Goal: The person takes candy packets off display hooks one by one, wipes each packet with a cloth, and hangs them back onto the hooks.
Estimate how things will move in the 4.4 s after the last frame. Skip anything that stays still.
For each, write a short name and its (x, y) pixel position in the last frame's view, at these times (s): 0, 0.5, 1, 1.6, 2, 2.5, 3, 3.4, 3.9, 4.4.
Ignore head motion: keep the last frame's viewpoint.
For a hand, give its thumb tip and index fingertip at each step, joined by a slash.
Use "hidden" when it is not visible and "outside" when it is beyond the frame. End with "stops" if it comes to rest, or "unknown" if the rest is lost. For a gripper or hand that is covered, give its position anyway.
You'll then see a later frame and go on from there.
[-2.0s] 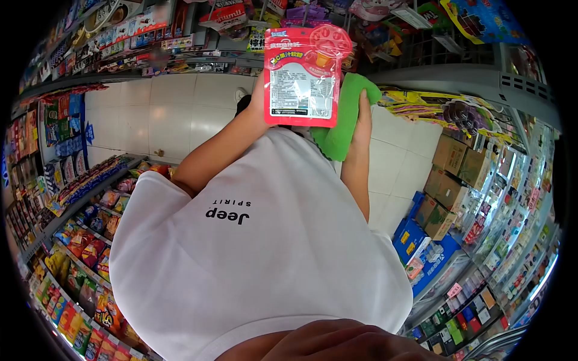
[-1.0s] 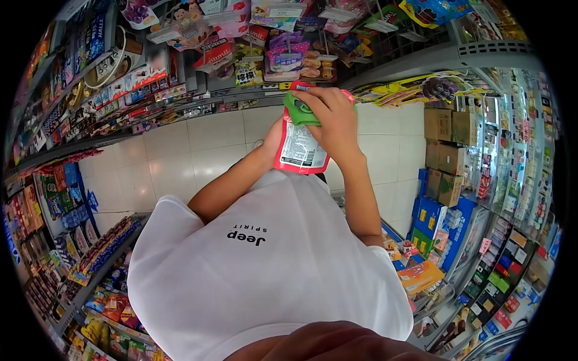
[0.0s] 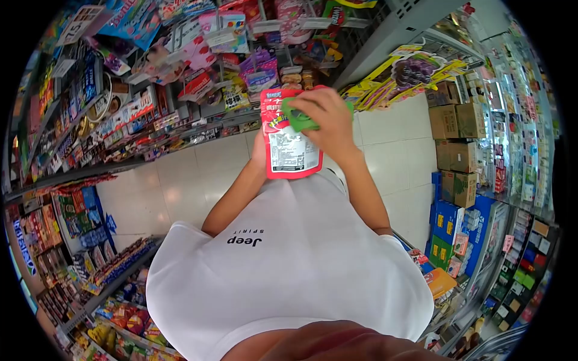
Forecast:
red gummy candy pouch: (293, 133) (296, 130) (288, 114) (275, 113) (274, 113) (283, 117) (288, 115) (305, 115) (280, 82) (265, 49)
green cleaning cloth: (304, 116) (300, 102) (275, 129) (283, 127) (298, 106) (296, 112) (306, 116) (329, 127) (362, 124) (342, 110)
left hand: (267, 117)/(295, 112) (273, 109)/(301, 110) (262, 101)/(286, 94) (251, 97)/(278, 88) (250, 99)/(277, 94) (256, 101)/(283, 98) (270, 99)/(291, 95) (297, 101)/(291, 92) (265, 74)/(262, 72) (254, 42)/(250, 41)
right hand: (306, 123)/(295, 103) (299, 114)/(293, 90) (278, 138)/(274, 115) (277, 124)/(281, 104) (290, 95)/(301, 83) (292, 109)/(301, 91) (300, 106)/(303, 94) (334, 98)/(320, 95) (366, 104)/(353, 102) (343, 89)/(335, 90)

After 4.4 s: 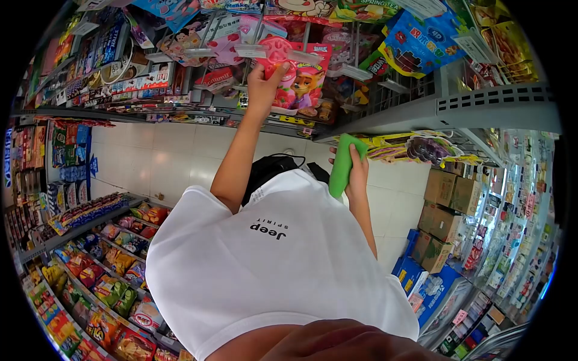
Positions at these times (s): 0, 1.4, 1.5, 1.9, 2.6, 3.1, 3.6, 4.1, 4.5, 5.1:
red gummy candy pouch: (294, 77) (292, 75) (291, 76) (294, 74) (295, 47) stops
green cleaning cloth: (344, 163) (341, 159) (340, 159) (340, 159) (340, 163) (341, 162) (342, 166) (342, 165) (344, 165) (364, 166)
pink candy pouch with cartoon rabbit: (342, 51) (342, 51) (342, 51) (342, 51) (342, 51) (342, 51) (342, 51) (337, 73) (337, 93) (318, 128)
left hand: (286, 66)/(283, 62) (289, 64)/(286, 62) (289, 66)/(286, 63) (290, 65)/(287, 64) (306, 51)/(288, 44) (323, 90)/(317, 75) (337, 68)/(320, 48) (338, 81)/(336, 71) (326, 93)/(332, 88) (300, 110)/(322, 116)
right hand: (353, 145)/(345, 141) (351, 142)/(346, 139) (350, 142)/(346, 139) (349, 142)/(346, 139) (350, 147)/(346, 143) (350, 145)/(347, 141) (351, 150)/(347, 146) (351, 149)/(348, 145) (355, 149)/(352, 144) (378, 150)/(375, 147)

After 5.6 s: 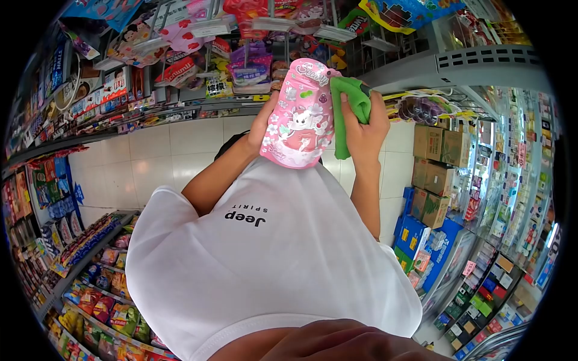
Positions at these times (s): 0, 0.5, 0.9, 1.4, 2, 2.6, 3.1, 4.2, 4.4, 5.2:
green cleaning cloth: (349, 106) (330, 94) (335, 92) (353, 100) (347, 112) (311, 105) (296, 121) (298, 131) (334, 98) (303, 128)
pink candy pouch with cartoon rabbit: (301, 115) (305, 123) (303, 119) (303, 116) (304, 112) (308, 121) (299, 106) (297, 104) (299, 107) (295, 105)
left hand: (275, 92)/(312, 95) (293, 98)/(324, 103) (287, 96)/(321, 102) (276, 88)/(319, 91) (275, 83)/(313, 85) (289, 88)/(320, 95) (280, 81)/(314, 88) (274, 82)/(307, 86) (277, 82)/(310, 86) (272, 80)/(304, 83)
right hand: (342, 101)/(355, 86) (324, 99)/(331, 72) (324, 93)/(334, 70) (350, 92)/(360, 78) (343, 110)/(351, 90) (313, 109)/(317, 84) (299, 131)/(296, 110) (298, 139)/(297, 115) (330, 96)/(340, 78) (301, 139)/(304, 111)

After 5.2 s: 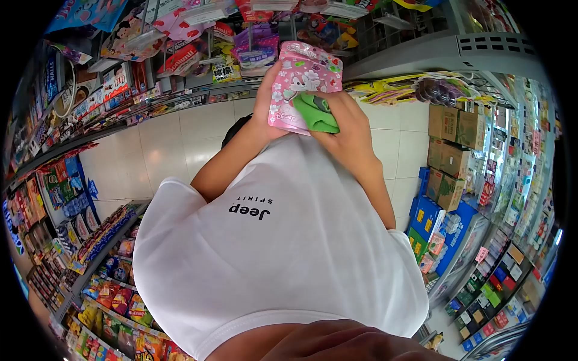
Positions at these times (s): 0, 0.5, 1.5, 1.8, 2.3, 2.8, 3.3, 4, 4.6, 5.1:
green cleaning cloth: (315, 113) (309, 136) (329, 146) (325, 154) (363, 89) (339, 91) (335, 68) (339, 84) (351, 87) (332, 83)
pink candy pouch with cartoon rabbit: (304, 88) (307, 87) (332, 89) (316, 93) (315, 87) (312, 88) stops
left hand: (279, 62)/(313, 64) (291, 63)/(320, 71) (305, 85)/(297, 58) (291, 78)/(311, 80) (292, 75)/(321, 76) (285, 72)/(317, 74) (290, 72)/(328, 79) (280, 67)/(320, 72) (275, 68)/(317, 72) (284, 67)/(323, 73)
right hand: (313, 124)/(315, 95) (312, 143)/(303, 119) (350, 94)/(330, 85) (339, 93)/(318, 86) (361, 75)/(369, 67) (331, 87)/(343, 70) (329, 72)/(339, 47) (340, 83)/(348, 62) (348, 84)/(355, 68) (331, 90)/(334, 65)

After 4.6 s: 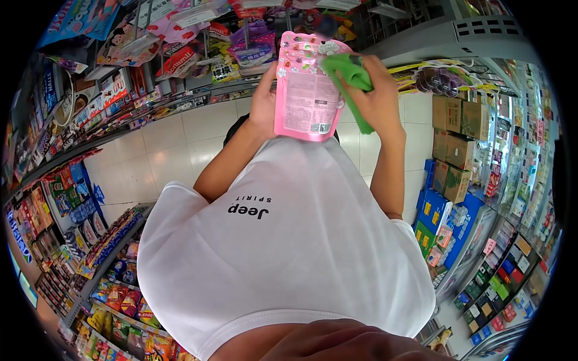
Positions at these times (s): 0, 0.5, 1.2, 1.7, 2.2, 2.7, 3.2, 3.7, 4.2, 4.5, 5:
green cleaning cloth: (349, 79) (329, 77) (301, 110) (301, 111) (338, 86) (332, 76) (335, 101) (341, 115) (370, 106) stops
pink candy pouch with cartoon rabbit: (311, 87) (311, 87) (297, 78) (302, 80) (303, 82) (313, 85) (314, 81) (317, 82) (304, 37) (299, 16) (305, 11)
left hand: (271, 65)/(313, 66) (280, 63)/(320, 67) (266, 58)/(306, 58) (263, 59)/(301, 57) (262, 62)/(299, 58) (276, 62)/(312, 66) (306, 80)/(306, 52) (307, 72)/(311, 66) (300, 39)/(298, 34) (301, 22)/(297, 15) (311, 17)/(305, 10)
right hand: (345, 76)/(352, 60) (329, 84)/(330, 58) (303, 118)/(300, 97) (305, 115)/(306, 90) (329, 83)/(343, 67) (324, 80)/(338, 64) (337, 81)/(330, 74) (346, 80)/(324, 76) (390, 85)/(372, 78) (388, 89)/(371, 83) (387, 89)/(370, 83)

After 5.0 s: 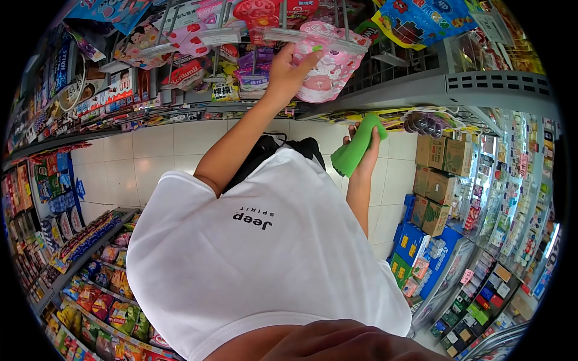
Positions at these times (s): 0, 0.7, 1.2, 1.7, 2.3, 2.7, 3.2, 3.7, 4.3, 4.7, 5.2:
green cleaning cloth: (358, 145) (355, 147) (353, 148) (346, 146) (342, 154) (343, 153) (349, 151) (332, 122) (307, 150) (310, 150) (320, 142)
pink candy pouch with cartoon rabbit: (328, 62) (320, 37) (324, 39) stops
green Twizel candy packet: (368, 32) (368, 32) (368, 32) (368, 32) (361, 62) (360, 87) (318, 113) (328, 109) (328, 104) (327, 103) (326, 97)
left hand: (321, 57)/(317, 49) (320, 35)/(310, 30) (314, 42)/(302, 34) (349, 61)/(340, 39) (350, 67)/(347, 58) (351, 95)/(351, 86) (318, 110)/(328, 105) (315, 98)/(334, 106) (310, 94)/(339, 101) stops
right hand: (377, 129)/(362, 122) (374, 130)/(359, 124) (371, 132)/(358, 126) (364, 127)/(350, 121) (359, 137)/(345, 133) (360, 134)/(346, 132) (364, 135)/(353, 133) (329, 131)/(339, 115) (306, 158)/(308, 138) (310, 155)/(316, 137) (318, 147)/(324, 129)

